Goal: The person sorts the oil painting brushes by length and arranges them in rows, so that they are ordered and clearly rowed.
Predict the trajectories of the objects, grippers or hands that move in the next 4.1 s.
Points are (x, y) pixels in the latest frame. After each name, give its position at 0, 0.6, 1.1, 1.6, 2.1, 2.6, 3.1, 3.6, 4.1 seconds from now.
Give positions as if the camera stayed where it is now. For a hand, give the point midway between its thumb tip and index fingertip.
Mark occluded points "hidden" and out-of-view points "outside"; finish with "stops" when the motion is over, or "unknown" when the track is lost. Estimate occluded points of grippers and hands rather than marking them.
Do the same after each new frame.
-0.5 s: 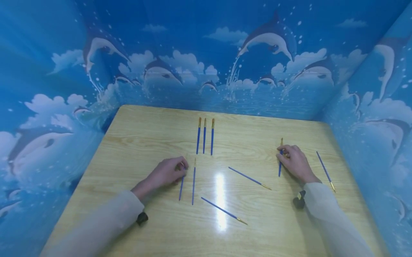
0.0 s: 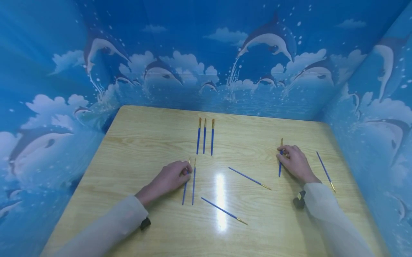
thin blue paintbrush: (224, 211) (224, 211) (224, 211) (224, 211) (224, 211) (227, 209) (227, 207) (229, 208) (226, 198)
left hand: (191, 175) (192, 176) (193, 174) (212, 187) (225, 208) (226, 210) (227, 208) (227, 206) (228, 200)

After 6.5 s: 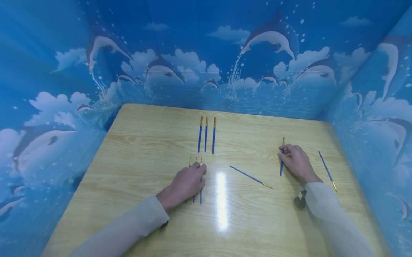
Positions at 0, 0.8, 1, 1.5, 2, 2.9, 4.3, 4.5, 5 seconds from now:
thin blue paintbrush: (250, 177) (250, 177) (250, 177) (250, 177) (250, 177) (252, 177) (247, 181) (243, 180) (233, 176)
left hand: (204, 176) (206, 173) (211, 170) (227, 169) (241, 172) (253, 178) (250, 182) (246, 181) (237, 177)

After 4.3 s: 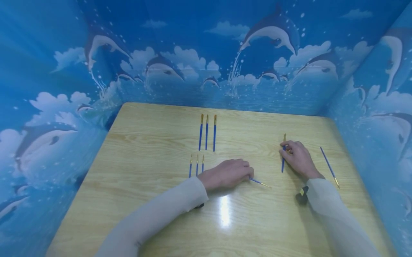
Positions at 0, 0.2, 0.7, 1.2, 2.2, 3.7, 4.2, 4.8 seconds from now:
thin blue paintbrush: (248, 178) (244, 178) (234, 173) (223, 175) (210, 178) stops
wide-tipped blue paintbrush: (283, 153) (283, 153) (283, 153) (283, 153) (283, 153) (283, 153) (283, 153) (278, 147)
left hand: (251, 180) (247, 179) (238, 175) (229, 172) (212, 176) (204, 170) (192, 171) (191, 173)

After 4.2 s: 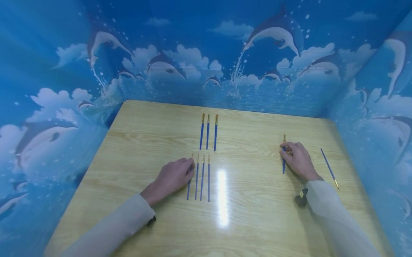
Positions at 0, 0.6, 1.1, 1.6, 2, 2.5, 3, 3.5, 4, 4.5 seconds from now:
wide-tipped blue paintbrush: (284, 154) (279, 148) (276, 147) (265, 144) (256, 144) (242, 145) (232, 137) (224, 133) (221, 134) (220, 134)
right hand: (281, 148) (277, 146) (276, 146) (265, 143) (255, 141) (239, 141) (229, 134) (221, 132) (218, 132) (218, 132)

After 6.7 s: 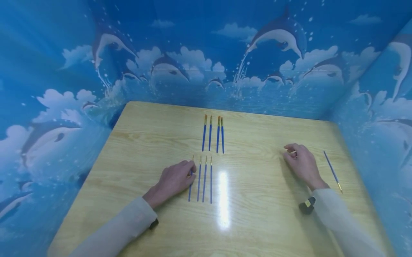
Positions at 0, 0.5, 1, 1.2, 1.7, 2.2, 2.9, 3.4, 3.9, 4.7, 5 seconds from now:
thin blue paintbrush: (333, 171) (333, 171) (333, 171) (333, 171) (333, 171) (333, 171) (328, 169) (326, 168) (325, 168) (323, 167) (321, 166)
right hand: (284, 151) (302, 157) (316, 162) (322, 163) (333, 167) (333, 168) (327, 168) (327, 169) (324, 169) (324, 168) (320, 167)

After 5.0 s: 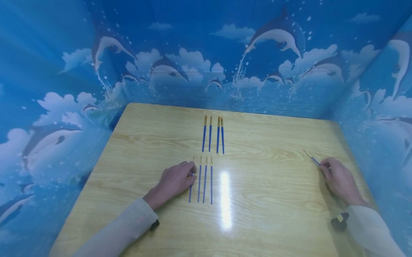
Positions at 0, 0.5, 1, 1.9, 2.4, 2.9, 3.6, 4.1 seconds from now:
thin blue paintbrush: (321, 166) (311, 165) (289, 169) (258, 174) (242, 176) (230, 179) (219, 180) (218, 180)
right hand: (321, 167) (308, 166) (286, 166) (254, 170) (238, 175) (225, 177) (214, 179) (212, 179)

